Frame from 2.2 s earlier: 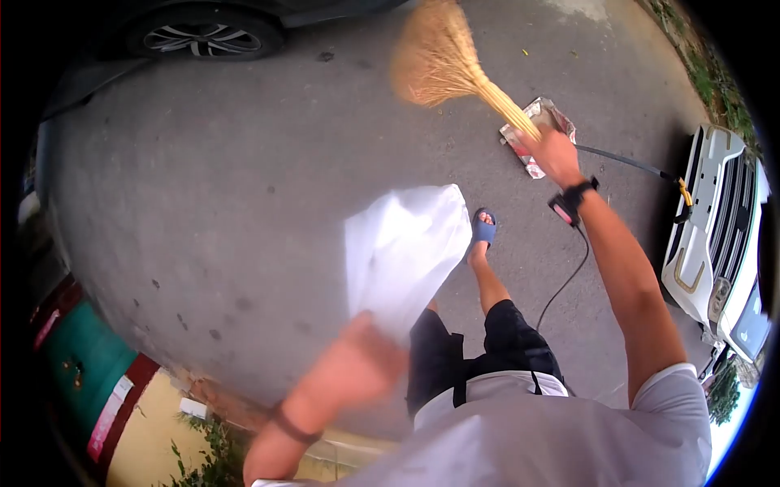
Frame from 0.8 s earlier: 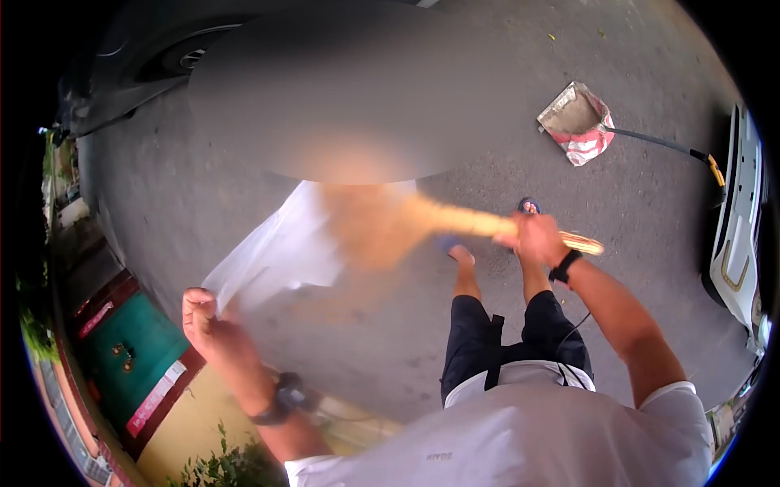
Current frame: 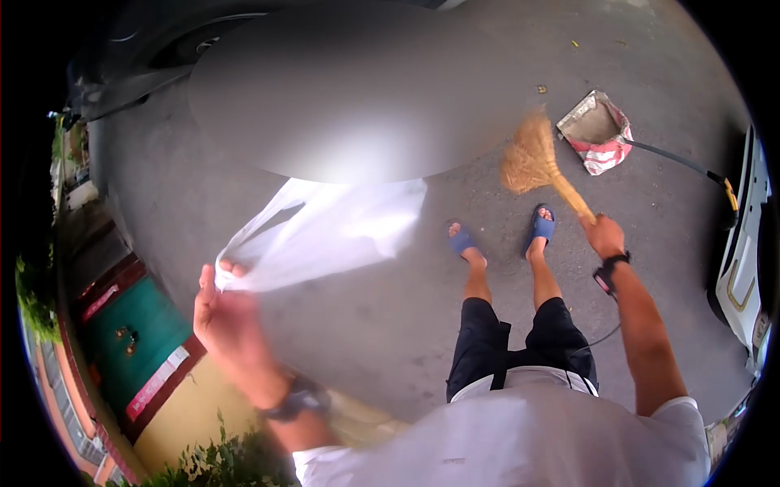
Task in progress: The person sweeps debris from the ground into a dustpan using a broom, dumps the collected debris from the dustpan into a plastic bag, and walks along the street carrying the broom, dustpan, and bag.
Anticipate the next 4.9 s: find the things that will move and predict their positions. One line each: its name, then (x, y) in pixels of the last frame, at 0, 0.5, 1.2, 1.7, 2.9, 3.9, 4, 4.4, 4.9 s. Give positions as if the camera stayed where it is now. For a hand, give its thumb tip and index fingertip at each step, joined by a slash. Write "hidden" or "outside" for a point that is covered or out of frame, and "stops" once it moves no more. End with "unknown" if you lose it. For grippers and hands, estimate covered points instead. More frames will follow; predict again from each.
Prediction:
straw broom: (546, 170) (469, 200) (488, 201) (575, 194) (630, 361) (572, 423) (574, 423) (638, 386) (648, 392)
white plastic bag: (335, 225) (338, 203) (356, 172) (369, 187) (586, 275) (652, 371) (668, 379) (703, 346) (720, 306)
red and white long-handled dustpan: (596, 133) (596, 133) (596, 133) (596, 133) (596, 133) (596, 133) (596, 133) (596, 133) (741, 270)
left hand: (210, 281)/(213, 267) (196, 272)/(225, 229) (168, 303)/(194, 244) (215, 287)/(244, 247) (415, 354)/(459, 322) (689, 343)/(681, 326) (705, 357)/(697, 338) (733, 327)/(717, 308) (757, 266)/(737, 248)
right hand: (579, 216)/(594, 227) (532, 238)/(547, 239) (538, 236)/(554, 245) (611, 290)/(621, 285) (619, 379)/(623, 380) (566, 430)/(567, 425) (573, 428)/(574, 424) (588, 430)/(587, 428) (615, 416)/(612, 416)

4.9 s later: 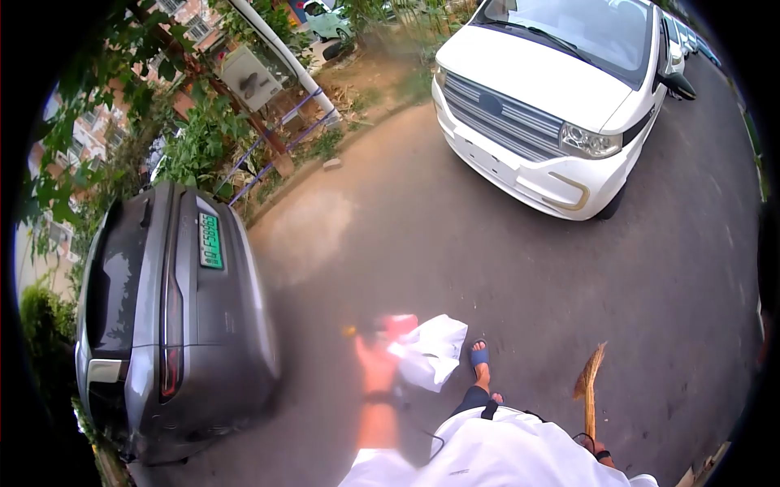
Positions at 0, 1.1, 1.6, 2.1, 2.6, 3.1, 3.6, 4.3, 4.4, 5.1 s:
straw broom: (590, 390) hidden hidden (584, 233) (586, 229) (549, 239) (519, 258) (554, 341) (557, 346) (568, 340)
white plastic bag: (430, 352) hidden hidden (515, 312) (559, 376) (636, 390) (664, 365) (683, 351) (676, 346) (679, 341)
red and white long-handled dustpan: (396, 329) hidden hidden (485, 305) (534, 385) (606, 420) (664, 395) (683, 379) (676, 376) (676, 378)

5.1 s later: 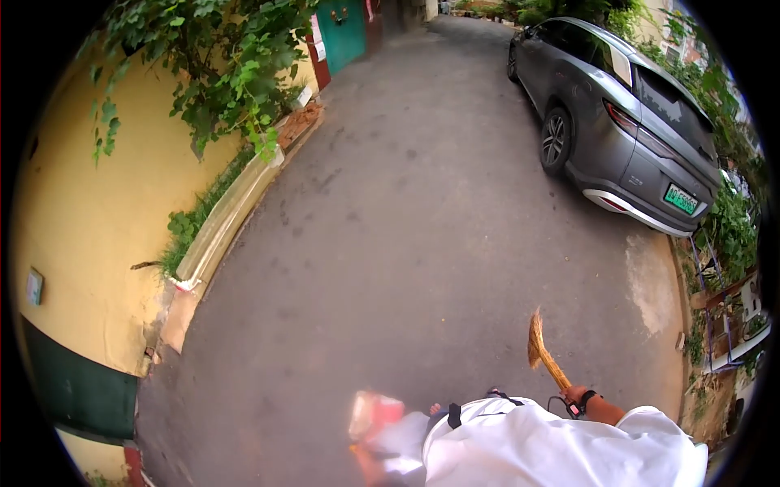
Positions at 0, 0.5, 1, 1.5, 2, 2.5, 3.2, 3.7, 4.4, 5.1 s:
straw broom: (542, 353) (545, 355) (508, 333) (418, 293) (334, 326) (256, 394) (183, 455) outside outside hidden
white plastic bag: (402, 447) (391, 441) (377, 439) (355, 459) (352, 482) outside outside outside hidden hidden
red and white long-handled dustpan: (374, 414) (370, 413) (346, 412) (310, 433) (316, 486) outside outside outside hidden hidden
left hand: (360, 444)/(367, 441) (354, 451)/(356, 453) (347, 470)/(347, 474) outside outside outside outside outside unknown
right hand: (559, 394)/(563, 396) (555, 398)/(557, 402) (529, 367)/(534, 368) (450, 300)/(461, 305) (372, 315)/(380, 312) (262, 380)/(267, 372) (180, 435)/(180, 427) outside/(171, 484) outside unknown

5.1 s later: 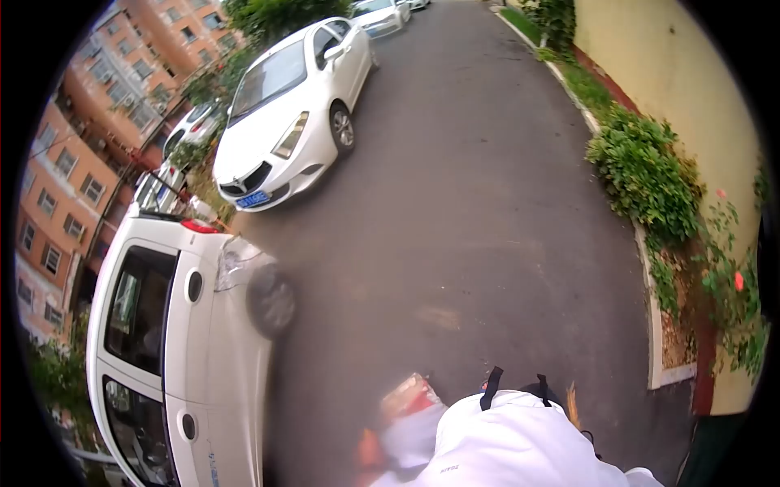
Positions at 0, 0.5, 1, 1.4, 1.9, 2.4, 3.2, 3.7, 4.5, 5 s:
straw broom: (573, 407) (535, 243) (487, 139) (461, 121) (436, 106) (439, 72) (447, 61) (445, 39) (451, 25) (454, 19)
white plastic bag: (413, 436) (414, 322) (397, 243) (379, 185) (376, 138) (380, 104) (390, 70) (398, 52) (411, 36) (418, 36)
red and white long-handled dustpan: (409, 398) (394, 287) (378, 227) (360, 179) (359, 134) (370, 101) (385, 67) (399, 50) (409, 35) (416, 35)
left hand: (378, 435)/(377, 436) (378, 337)/(377, 338) (365, 246)/(363, 250) (356, 190)/(356, 194) (357, 141)/(358, 145) (364, 105)/(364, 108) (378, 70)/(378, 71) (388, 50)/(388, 51) (403, 35)/(403, 36) (408, 35)/(408, 35)
right hand: (578, 433)/(578, 445) (554, 288)/(562, 297) (515, 162)/(521, 166) (467, 132)/(473, 132) (452, 101)/(458, 101) (453, 75)/(457, 76) (449, 60)/(450, 60) (450, 41)/(452, 41) (455, 37)/(455, 39) (457, 22)/(458, 22)

